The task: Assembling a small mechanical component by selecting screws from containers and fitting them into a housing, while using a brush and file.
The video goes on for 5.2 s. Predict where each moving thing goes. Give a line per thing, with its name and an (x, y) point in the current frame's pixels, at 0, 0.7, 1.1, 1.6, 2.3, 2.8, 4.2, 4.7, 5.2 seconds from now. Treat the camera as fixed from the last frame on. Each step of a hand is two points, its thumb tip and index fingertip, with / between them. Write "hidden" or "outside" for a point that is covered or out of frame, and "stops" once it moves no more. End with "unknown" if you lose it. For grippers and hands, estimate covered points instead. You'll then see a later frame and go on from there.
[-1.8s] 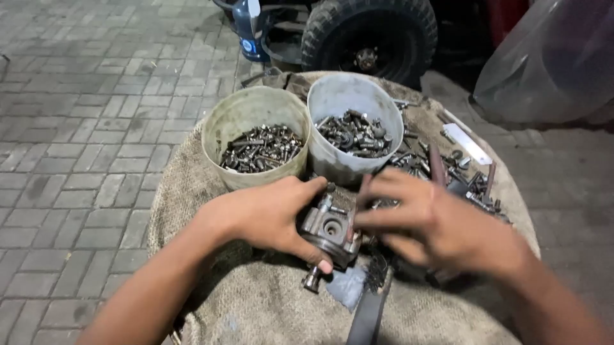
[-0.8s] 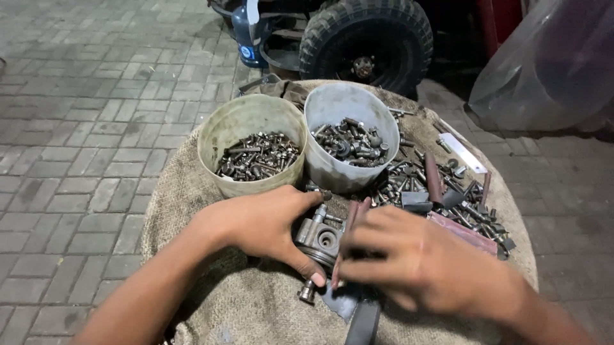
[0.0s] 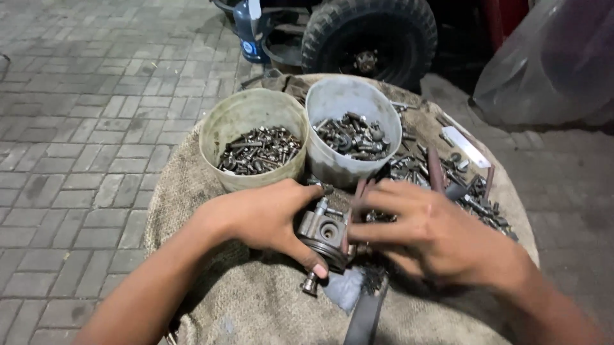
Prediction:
metal pump head housing with shaft: (325, 236) (324, 237) (327, 237) (281, 240) (317, 250) (319, 242) (312, 240) (322, 243) (324, 245)
rolled reddish sandpaper: (354, 217) (353, 212) (353, 229) (367, 193) (350, 237) (336, 220) (309, 233) (315, 222) hidden
left hand: (316, 276)/(303, 217) (315, 276)/(310, 214) (317, 277)/(301, 216) (285, 304)/(319, 268) (295, 237)/(310, 211) (299, 273)/(310, 191) (297, 274)/(311, 249) (300, 273)/(305, 252) (302, 274)/(304, 250)
right hand: (391, 251)/(347, 235) (389, 247)/(349, 236) (385, 264)/(346, 255) (396, 230)/(362, 217) (376, 277)/(345, 266) (366, 257)/(334, 244) (329, 278)/(313, 269) (321, 250)/(318, 242) (324, 235)/(323, 234)

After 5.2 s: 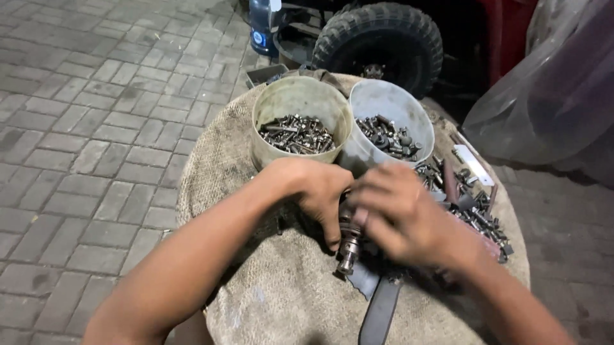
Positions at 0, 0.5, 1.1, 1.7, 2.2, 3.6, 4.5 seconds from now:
metal pump head housing with shaft: (351, 226) (355, 230) (351, 230) (369, 242) (374, 235) (367, 235) (367, 236)
rolled reddish sandpaper: hidden hidden (364, 196) (384, 214) (391, 213) (397, 215) (392, 208)
left hand: (326, 250)/(328, 230) (325, 253)/(327, 231) (319, 254)/(329, 227) (345, 274)/(335, 220) (375, 266)/(343, 212) (370, 266)/(347, 212) (369, 264)/(348, 214)
right hand: (360, 215)/(356, 215) (367, 213)/(358, 208) (373, 214)/(368, 197) (409, 236)/(389, 212) (416, 238)/(393, 219) (419, 247)/(382, 247) (429, 249)/(391, 231)

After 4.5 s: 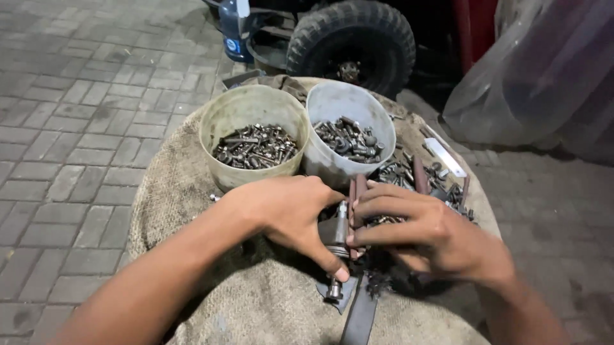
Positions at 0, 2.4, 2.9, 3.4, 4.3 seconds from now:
metal pump head housing with shaft: (337, 246) (322, 240) (322, 240) (322, 240) (327, 244)
rolled reddish sandpaper: (357, 217) (346, 217) (351, 219) (347, 216) (338, 220)
right hand: (398, 255)/(356, 241) (379, 247)/(344, 231) (383, 247)/(347, 234) (370, 243)/(341, 231) (355, 263)/(327, 253)

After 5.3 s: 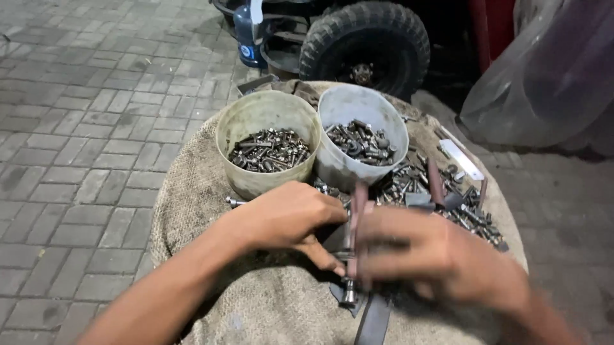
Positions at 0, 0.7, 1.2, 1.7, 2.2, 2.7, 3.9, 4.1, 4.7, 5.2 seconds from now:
metal pump head housing with shaft: (343, 247) (347, 243) (348, 244) (346, 240) (347, 240) (349, 239) (359, 227) (357, 223) (366, 226) (367, 227)
rolled reddish sandpaper: (359, 230) (373, 223) (371, 225) (373, 214) (377, 217) (377, 218) (420, 182) (423, 207) (402, 220) (401, 213)
left hand: (328, 275)/(320, 229) (338, 275)/(329, 226) (337, 274)/(332, 225) (335, 268)/(339, 216) (339, 269)/(333, 218) (343, 264)/(337, 214) (353, 202)/(340, 238) (347, 195)/(316, 225) (363, 219)/(370, 192) (365, 218)/(369, 192)
right hand: (387, 285)/(353, 272) (393, 263)/(355, 247) (390, 247)/(358, 245) (391, 229)/(354, 230) (398, 227)/(356, 236) (407, 232)/(361, 235) (409, 189)/(393, 174) (410, 212)/(398, 197) (402, 237)/(387, 228) (398, 228)/(396, 219)

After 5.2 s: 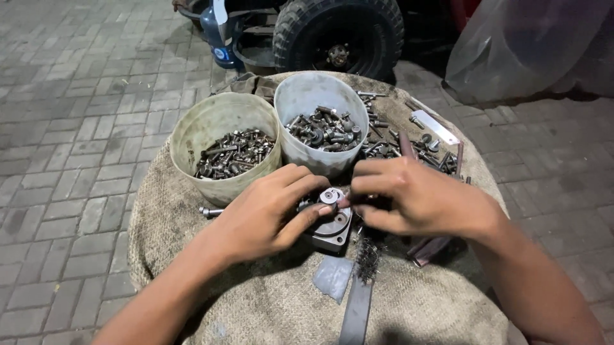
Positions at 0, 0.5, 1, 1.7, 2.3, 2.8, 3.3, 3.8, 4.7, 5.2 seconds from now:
rolled reddish sandpaper: (348, 202) (380, 189) (408, 229) stops
small gray and tan sandpaper piece: (333, 277) (333, 277) (333, 277) (321, 279) (354, 199) (354, 220) (363, 231) (358, 213) (358, 214) (351, 199)
wire brush with gray handle: (359, 296) (359, 296) (360, 274) (362, 298) stops
left hand: (323, 211)/(326, 184) (325, 209)/(326, 182) (320, 211)/(326, 186) (322, 211)/(326, 186) (330, 212)/(331, 195) stops
right hand: (364, 214)/(362, 206) (382, 195)/(373, 165) (330, 308)/(350, 281) (331, 294)/(334, 270) (355, 192)/(340, 176) (340, 206)/(322, 193) (349, 222)/(322, 203) (349, 215)/(323, 211) (345, 208)/(320, 192) (339, 194)/(320, 193)

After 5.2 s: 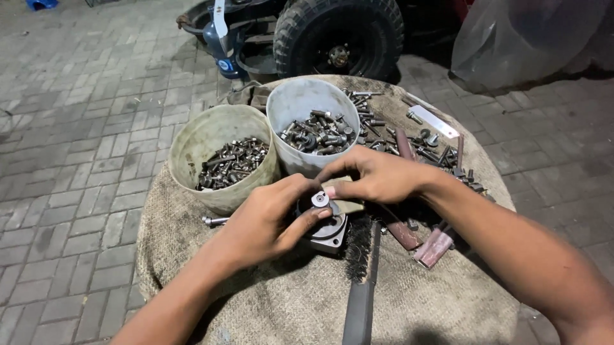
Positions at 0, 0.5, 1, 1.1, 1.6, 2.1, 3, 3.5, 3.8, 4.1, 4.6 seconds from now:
metal pump head housing with shaft: (323, 224) (323, 225) (322, 228) (320, 230) (320, 237) (322, 234) (323, 233) (318, 234) (318, 234) (318, 234) (323, 230)
small gray and tan sandpaper piece: (344, 196) (349, 201) (346, 202) (337, 196) (343, 205) (327, 187) (324, 186) (315, 189) (319, 190) (315, 189) hidden
left hand: (321, 213)/(321, 194) (321, 214)/(321, 194) (317, 215)/(327, 191) (312, 213)/(325, 192) (309, 221)/(326, 199) (312, 222)/(326, 200) (315, 222)/(326, 199) (267, 189)/(293, 184) (274, 188)/(297, 187) (280, 185)/(300, 188) (291, 209)/(320, 199)
right hand: (332, 193)/(313, 193) (340, 197)/(314, 193) (335, 205)/(316, 197) (327, 197)/(316, 198) (329, 204)/(319, 204) (321, 196)/(319, 198) (318, 198)/(316, 191) (315, 199)/(316, 198) (319, 204)/(321, 199) (316, 200)/(325, 198) (324, 196)/(323, 194)

